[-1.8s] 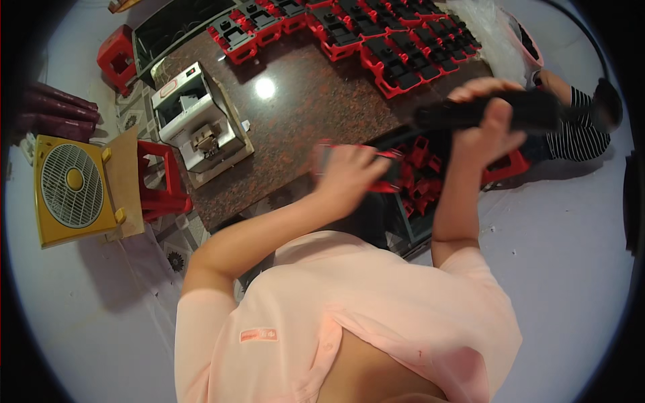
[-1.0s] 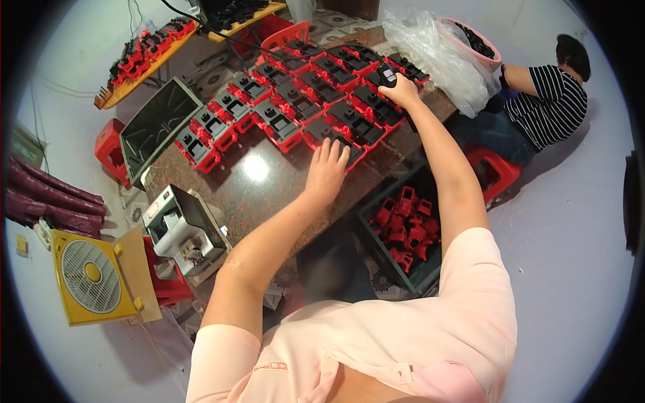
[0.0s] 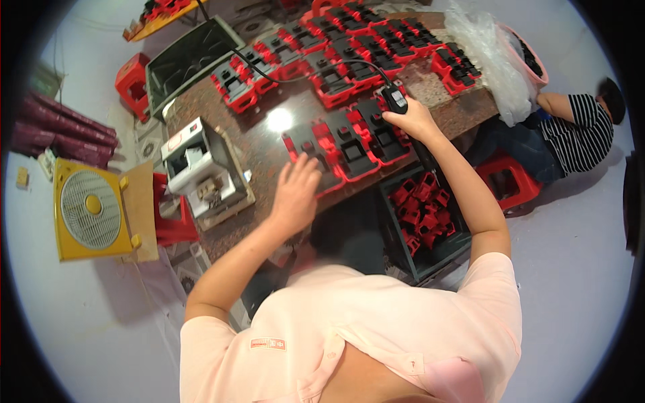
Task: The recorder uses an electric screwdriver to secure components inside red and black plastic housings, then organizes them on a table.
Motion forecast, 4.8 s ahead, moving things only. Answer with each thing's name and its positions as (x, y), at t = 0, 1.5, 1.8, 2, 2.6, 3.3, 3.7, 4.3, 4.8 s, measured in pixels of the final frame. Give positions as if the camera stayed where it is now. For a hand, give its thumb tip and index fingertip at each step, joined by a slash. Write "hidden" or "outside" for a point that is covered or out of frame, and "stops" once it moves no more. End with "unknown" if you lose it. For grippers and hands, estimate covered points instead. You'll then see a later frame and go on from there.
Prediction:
black electric screwdriver: (400, 109) (395, 117) (392, 111) (397, 103) (442, 116) (212, 169) (177, 172) (169, 186) (150, 219)
red and black plastic housing: (311, 161) (276, 190) (277, 185) (279, 189) (269, 189) (227, 231) (222, 222) (232, 230) (232, 229)
red and black plastic housing: (346, 147) (323, 141) stops
red and black plastic housing: (380, 132) (356, 125) stops
red and black plastic housing: (403, 116) (387, 111) stops
left hand: (309, 195)/(318, 173) (319, 207)/(321, 183) (307, 205)/(308, 185) (294, 209)/(293, 190) (272, 233)/(279, 221) (245, 234)/(248, 213) (246, 223)/(249, 207) (265, 226)/(257, 206) (262, 220)/(258, 203)
right hand: (385, 113)/(398, 113) (396, 134)/(405, 110) (396, 126)/(409, 110) (405, 120)/(418, 110) (422, 97)/(439, 98) (187, 169)/(191, 143) (158, 191)/(165, 168) (148, 183)/(151, 170) (130, 217)/(144, 215)

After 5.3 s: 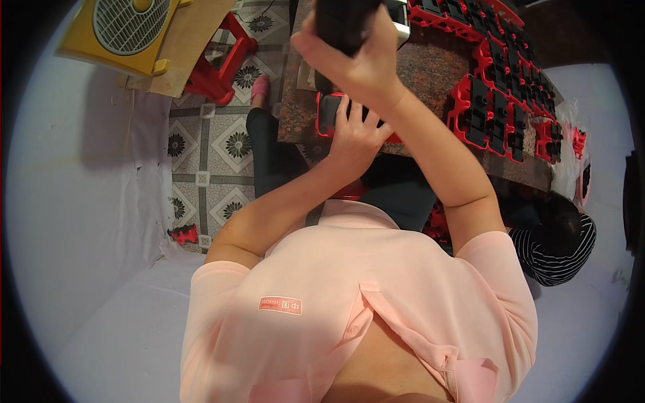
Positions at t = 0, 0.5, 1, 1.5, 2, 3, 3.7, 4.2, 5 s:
black electric screwdriver: (343, 25) (404, 23) (404, 53) (360, 60) (409, 27) (447, 53) (398, 25) (478, 107) (479, 105)
red and black plastic housing: (360, 118) (363, 115) (363, 114) (360, 114) (355, 116) (333, 117) (334, 118) (332, 117) (325, 116)
left hand: (379, 127)/(393, 110) (377, 131)/(397, 111) (380, 134)/(397, 112) (391, 123)/(393, 97) (369, 130)/(393, 109) (343, 133)/(366, 108) (345, 135)/(368, 109) (344, 131)/(366, 106) (336, 133)/(357, 104)
right hand: (299, 21)/outside outside/(401, 8) (400, 6)/(400, 13) (286, 102)/(312, 36) outside/(401, 1) (414, 32)/(432, 36) outside (446, 83)/(460, 68) (445, 105)/(466, 76)

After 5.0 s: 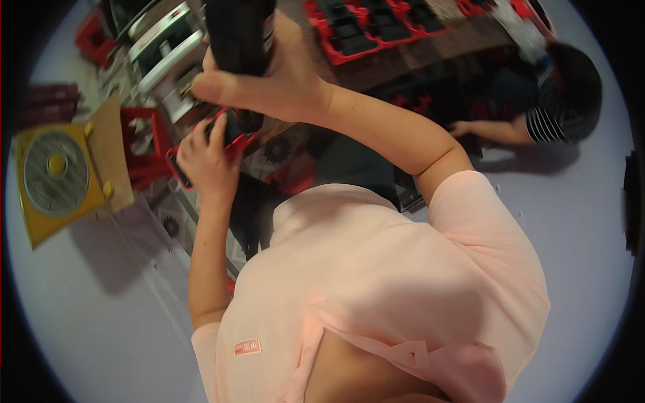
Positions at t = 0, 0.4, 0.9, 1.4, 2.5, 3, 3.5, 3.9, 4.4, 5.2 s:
black electric screwdriver: (242, 40) (534, 110) (551, 143) (541, 106) (160, 42) (127, 90) (113, 120) (119, 106) (132, 74) (139, 71)
red and black plastic housing: (210, 147) (313, 124) (451, 160) hidden hidden hidden hidden hidden hidden hidden
red and black plastic housing: (343, 28) (343, 28) (343, 28) (352, 16) (238, 124) (238, 124) (237, 127) (241, 118) (232, 111) (238, 123)
left hand: (235, 148)/(222, 117) (321, 140)/(342, 110) (437, 155)/(466, 152) (359, 62)/(374, 33) (256, 129)/(256, 100) (259, 119)/(259, 99) (261, 118)/(255, 100) (262, 118)/(264, 97) (254, 114)/(255, 91) (261, 125)/(260, 99)
right hand: (189, 96)/(203, 38) (571, 76)/(552, 46) (565, 140)/(565, 113) (523, 93)/(534, 78) (126, 83)/(144, 40) (89, 99)/(105, 75) (92, 151)/(92, 115) (89, 110)/(109, 100) (106, 88)/(117, 70) (111, 78)/(120, 54)

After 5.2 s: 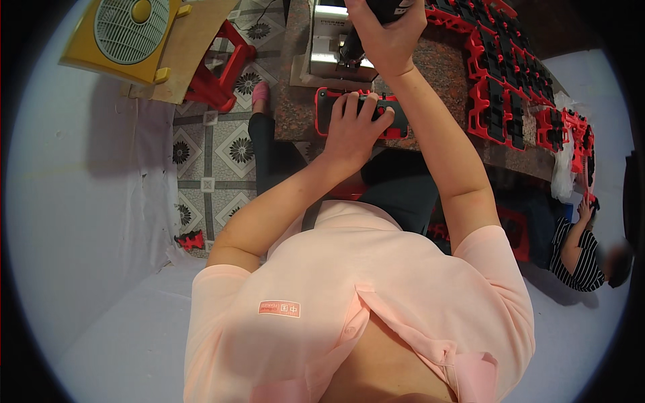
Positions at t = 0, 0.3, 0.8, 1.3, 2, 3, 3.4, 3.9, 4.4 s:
black electric screwdriver: (375, 15) (368, 11) (382, 11) (372, 9) (377, 11) (389, 15) (377, 12) (370, 46) (329, 54)
red and black plastic housing: (361, 114) (361, 114) (359, 95) (357, 106) (356, 105) (358, 105) (357, 106) stops
left hand: (367, 129)/(387, 110) (366, 131)/(389, 110) (365, 107)/(385, 92) (366, 121)/(384, 102) (364, 120)/(384, 102) (365, 120)/(386, 102) (366, 120)/(383, 102) (369, 118)/(386, 97) (385, 122)/(385, 90)
right hand: outside outside outside outside outside outside outside (335, 17)/(348, 18) (266, 101)/(285, 39)

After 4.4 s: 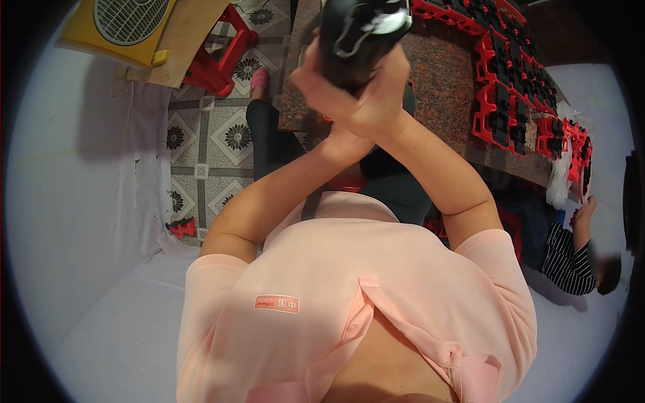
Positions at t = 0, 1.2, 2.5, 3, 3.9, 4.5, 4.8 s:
black electric screwdriver: (358, 45) (431, 23) (423, 24) (471, 49) (438, 18) (392, 9) (474, 62)
red and black plastic housing: (363, 103) (342, 105) (340, 104) (341, 104) (342, 103) (338, 110) (339, 109)
left hand: (393, 118)/(396, 86) (345, 122)/(360, 96) (346, 125)/(362, 97) unknown
right hand: (285, 88)/(310, 24) outside outside (469, 11)/(469, 20) outside outside (486, 20)/(477, 23)

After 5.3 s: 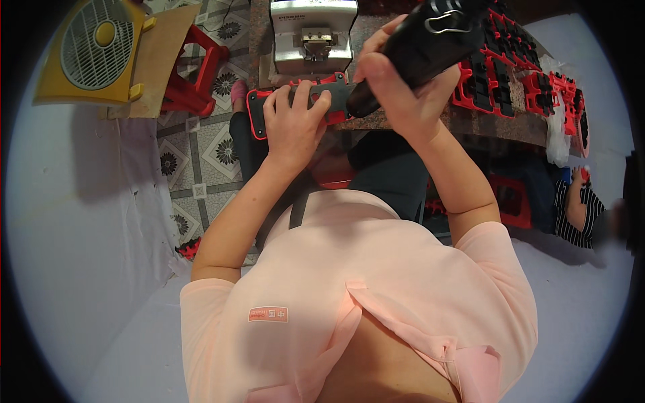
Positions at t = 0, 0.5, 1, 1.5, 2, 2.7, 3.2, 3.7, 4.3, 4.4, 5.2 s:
black electric screwdriver: (421, 52) (499, 92) (567, 224) (545, 115) outside (323, 2) (296, 3) (265, 25) outside outside (304, 49)
red and black plastic housing: (299, 107) (342, 112) (499, 212) hidden hidden hidden hidden hidden hidden hidden hidden
red and black plastic housing: (474, 81) (474, 81) (472, 74) (362, 103) (327, 100) (330, 98) stops
left hand: (318, 120)/(326, 94) (325, 125)/(339, 94) (480, 120)/(495, 111) (326, 125)/(347, 116) (340, 119)/(353, 83) (349, 113)/(357, 89) (347, 107)/(356, 90) (351, 103)/(353, 80) (346, 110)/(360, 84) (345, 112)/(360, 85) (353, 106)/(356, 85)
right hand: (355, 57)/(379, 27) (469, 81)/(481, 70) (587, 237)/(588, 214) (561, 108)/(555, 85) outside outside outside (211, 58)/(239, 5) outside outside (241, 36)/(272, 43)

